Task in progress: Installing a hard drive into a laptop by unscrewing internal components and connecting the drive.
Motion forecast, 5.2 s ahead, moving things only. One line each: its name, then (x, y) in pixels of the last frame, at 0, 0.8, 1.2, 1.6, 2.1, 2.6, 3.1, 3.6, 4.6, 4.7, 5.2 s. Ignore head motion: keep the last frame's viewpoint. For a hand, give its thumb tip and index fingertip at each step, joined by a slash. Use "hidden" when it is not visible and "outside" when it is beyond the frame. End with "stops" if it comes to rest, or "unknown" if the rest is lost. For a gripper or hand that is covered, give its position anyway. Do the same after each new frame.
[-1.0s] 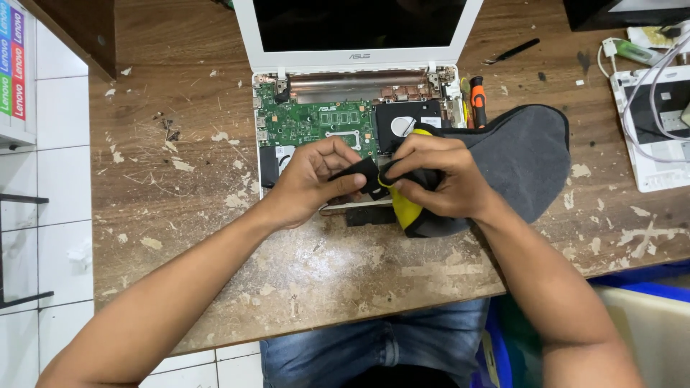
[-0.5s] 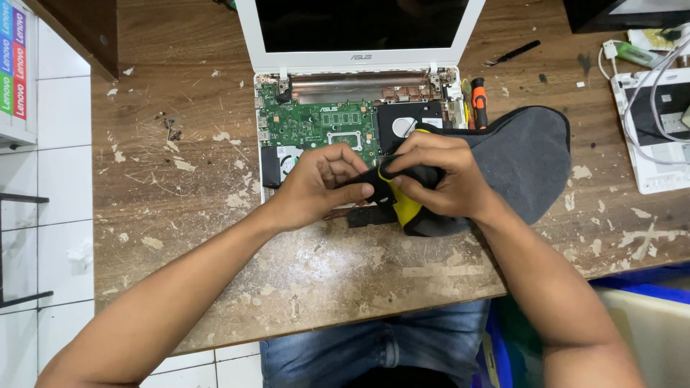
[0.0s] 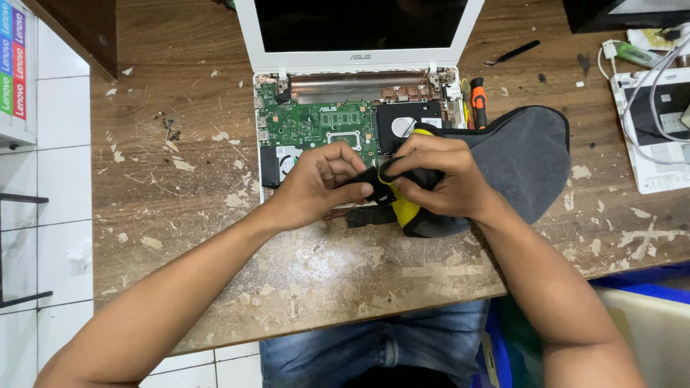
small black plastic laptop part: (371, 185) (361, 170) (361, 168) (364, 175) (366, 176) (368, 173) stops
left hand: (372, 188)/(369, 170) (356, 170)/(347, 159) (362, 168)/(354, 158) (365, 171)/(369, 144) (366, 182)/(368, 157) (364, 178)/(363, 153) (361, 174)/(363, 146) (365, 181)/(366, 152) (362, 174)/(368, 139) (360, 172)/(365, 140) (364, 174)/(366, 148)
right hand: (392, 174)/(384, 174) (400, 181)/(392, 182) (388, 167)/(381, 166) (384, 167)/(381, 163) (374, 181)/(374, 177) (386, 167)/(388, 171) (399, 156)/(394, 154) (382, 168)/(376, 174) (398, 170)/(391, 169) (393, 173)/(386, 174) (386, 174)/(382, 175)

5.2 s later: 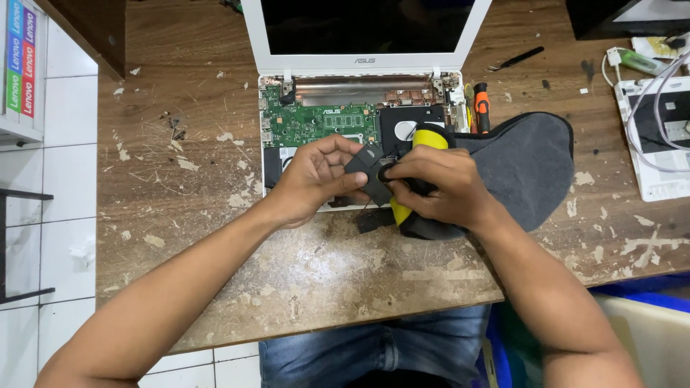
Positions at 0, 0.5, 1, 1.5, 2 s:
left hand: (367, 176)/(370, 151) (361, 176)/(368, 151) (363, 178)/(367, 156) (363, 182)/(366, 161) (363, 181)/(361, 168)
right hand: (389, 177)/(385, 178) (394, 172)/(387, 169) (388, 176)/(379, 178) (389, 196)/(377, 177) (388, 206)/(383, 179)

